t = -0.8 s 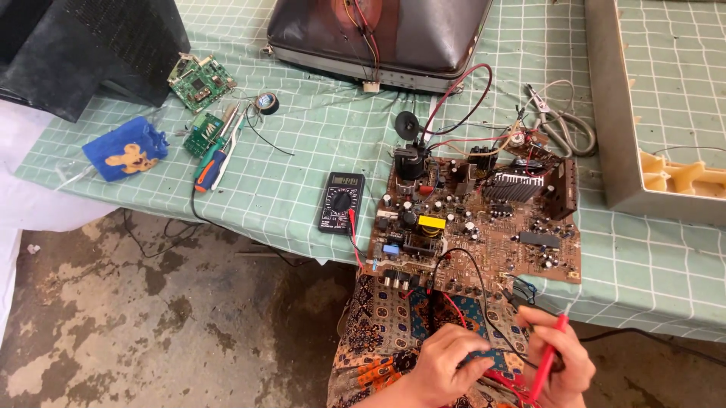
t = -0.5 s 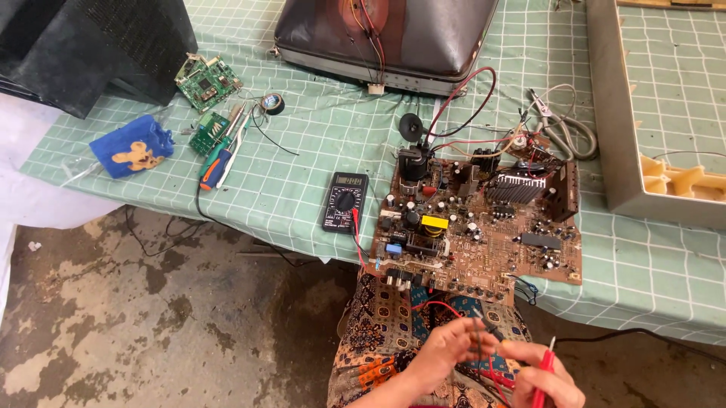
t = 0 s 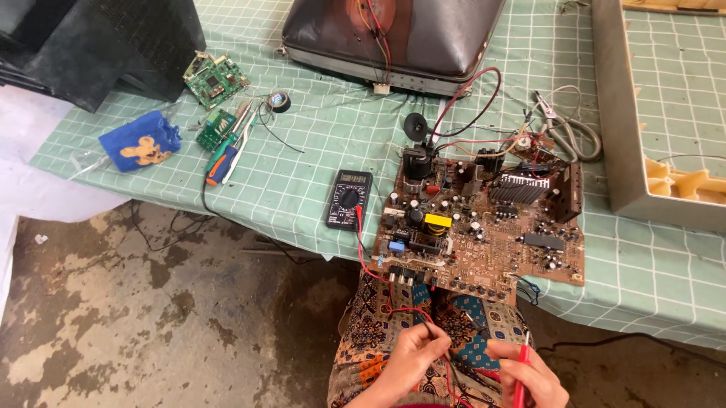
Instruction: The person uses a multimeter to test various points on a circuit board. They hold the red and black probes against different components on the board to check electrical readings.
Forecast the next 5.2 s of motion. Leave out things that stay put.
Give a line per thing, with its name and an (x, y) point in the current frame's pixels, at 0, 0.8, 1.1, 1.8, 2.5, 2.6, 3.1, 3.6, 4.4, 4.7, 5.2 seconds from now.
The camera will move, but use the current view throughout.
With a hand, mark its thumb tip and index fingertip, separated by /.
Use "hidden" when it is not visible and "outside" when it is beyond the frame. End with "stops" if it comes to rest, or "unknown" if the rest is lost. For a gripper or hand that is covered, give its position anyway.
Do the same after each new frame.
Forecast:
red and black multimeter probes with leads: (520, 374) (442, 351) (451, 360) (367, 336) (354, 335) (361, 308) (411, 265) (402, 283) (390, 291) (386, 294) (394, 283)
left hand: (450, 343)/(451, 346) (436, 389)/(424, 400) (402, 376)/(396, 376) (328, 329)/(344, 327) (329, 338)/(350, 324) (328, 328)/(344, 283) (341, 215)/(334, 207) (344, 200)/(335, 204) (344, 193)/(341, 196) (344, 192)/(343, 196) (335, 210)/(333, 203)
right hand: (497, 374)/(500, 366) (444, 358)/(431, 329) (456, 332)/(453, 311) (383, 355)/(389, 350) (362, 333)/(362, 331) (371, 321)/(376, 323) (405, 283)/(401, 279) (400, 301)/(401, 297) (390, 306)/(391, 302) (388, 309)/(390, 308) (394, 303)/(394, 300)

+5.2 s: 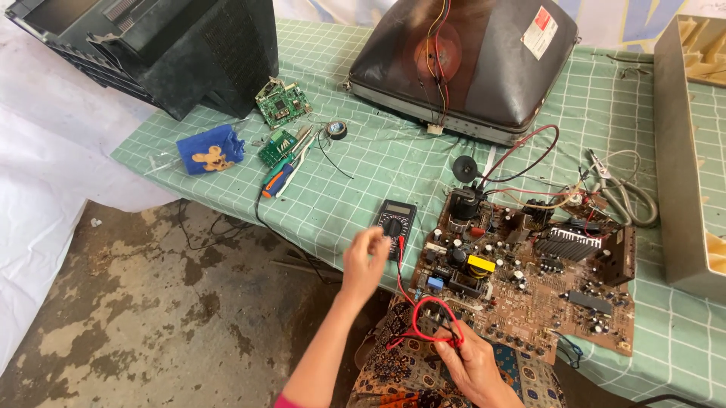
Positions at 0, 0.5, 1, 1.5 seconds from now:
red and black multimeter probes with leads: (438, 323) (437, 307) (383, 244) (401, 223)
left hand: (388, 240)/(386, 232) (444, 371)/(449, 331) (376, 249)/(372, 253) (412, 239)/(374, 228)
right hand: (437, 344)/(436, 340) (434, 329)/(435, 329) (437, 345)/(438, 332) (460, 375)/(465, 374)

